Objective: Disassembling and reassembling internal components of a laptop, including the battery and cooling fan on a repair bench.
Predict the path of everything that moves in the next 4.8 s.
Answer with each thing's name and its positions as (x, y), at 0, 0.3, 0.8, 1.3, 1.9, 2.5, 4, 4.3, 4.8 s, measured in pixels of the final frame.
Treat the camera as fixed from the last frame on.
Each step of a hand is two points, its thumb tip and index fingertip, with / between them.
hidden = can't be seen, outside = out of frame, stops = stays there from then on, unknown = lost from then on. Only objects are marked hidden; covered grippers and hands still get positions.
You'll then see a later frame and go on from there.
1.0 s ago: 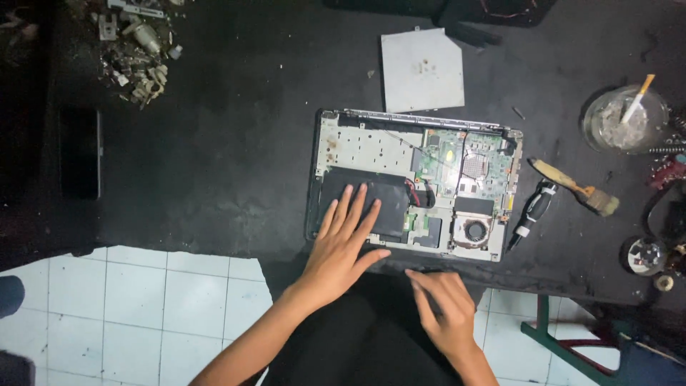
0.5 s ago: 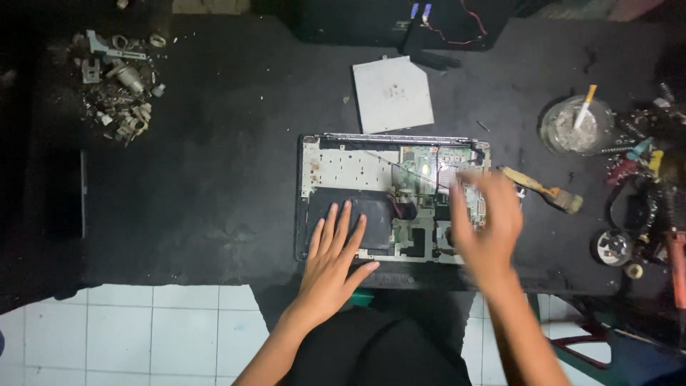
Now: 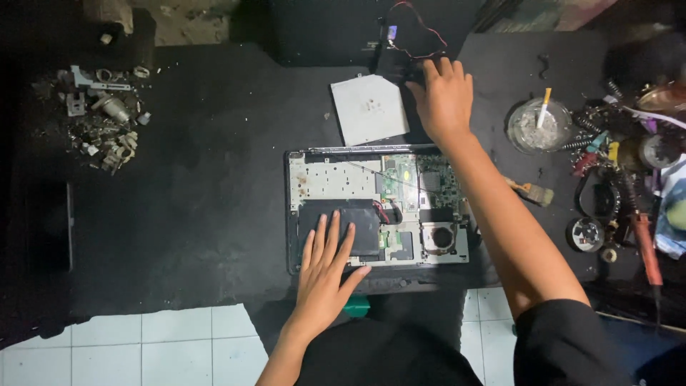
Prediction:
black laptop speaker set with red wire: (399, 60) (406, 69) (388, 167) (348, 303) (404, 306) (304, 304) (321, 294) (320, 288) (342, 290)
left hand: (368, 269)/(354, 224) (367, 269)/(354, 225) (361, 266)/(355, 231) (337, 285)/(341, 277) (270, 294)/(271, 277) (302, 288)/(312, 272) (291, 257)/(289, 233) (290, 257)/(291, 230) (299, 267)/(291, 230)
right hand: (413, 82)/(426, 68) (415, 82)/(422, 72) (415, 175)/(411, 174) (396, 303)/(390, 300) (494, 286)/(501, 285) (349, 297)/(344, 275) (357, 287)/(355, 273) (352, 279)/(349, 273) (374, 272)/(373, 252)

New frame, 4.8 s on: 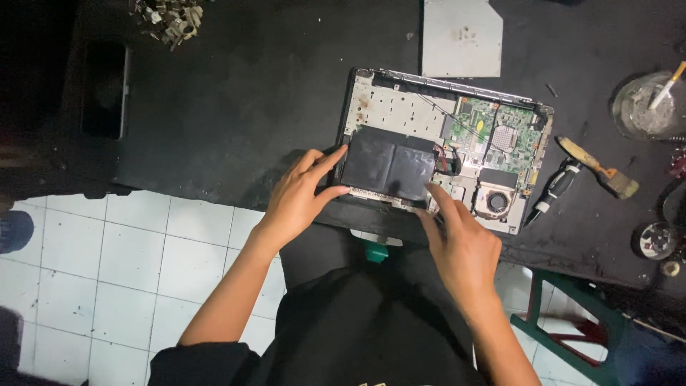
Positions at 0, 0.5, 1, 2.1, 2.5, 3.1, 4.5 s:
black laptop speaker set with red wire: (407, 210) (516, 246) (506, 284) (529, 317) (553, 266) (536, 254) (525, 199)
left hand: (345, 189)/(344, 149) (345, 189)/(344, 147) (349, 188)/(347, 146) (530, 265)/(540, 268) (540, 252)/(548, 247) (531, 247)/(523, 248) (505, 209)/(505, 207)
right hand: (420, 213)/(425, 193) (492, 229)/(492, 231) (524, 263)/(523, 257) (535, 277)/(540, 249) (550, 267)/(557, 250) (543, 256)/(549, 245) (528, 196)/(535, 190)

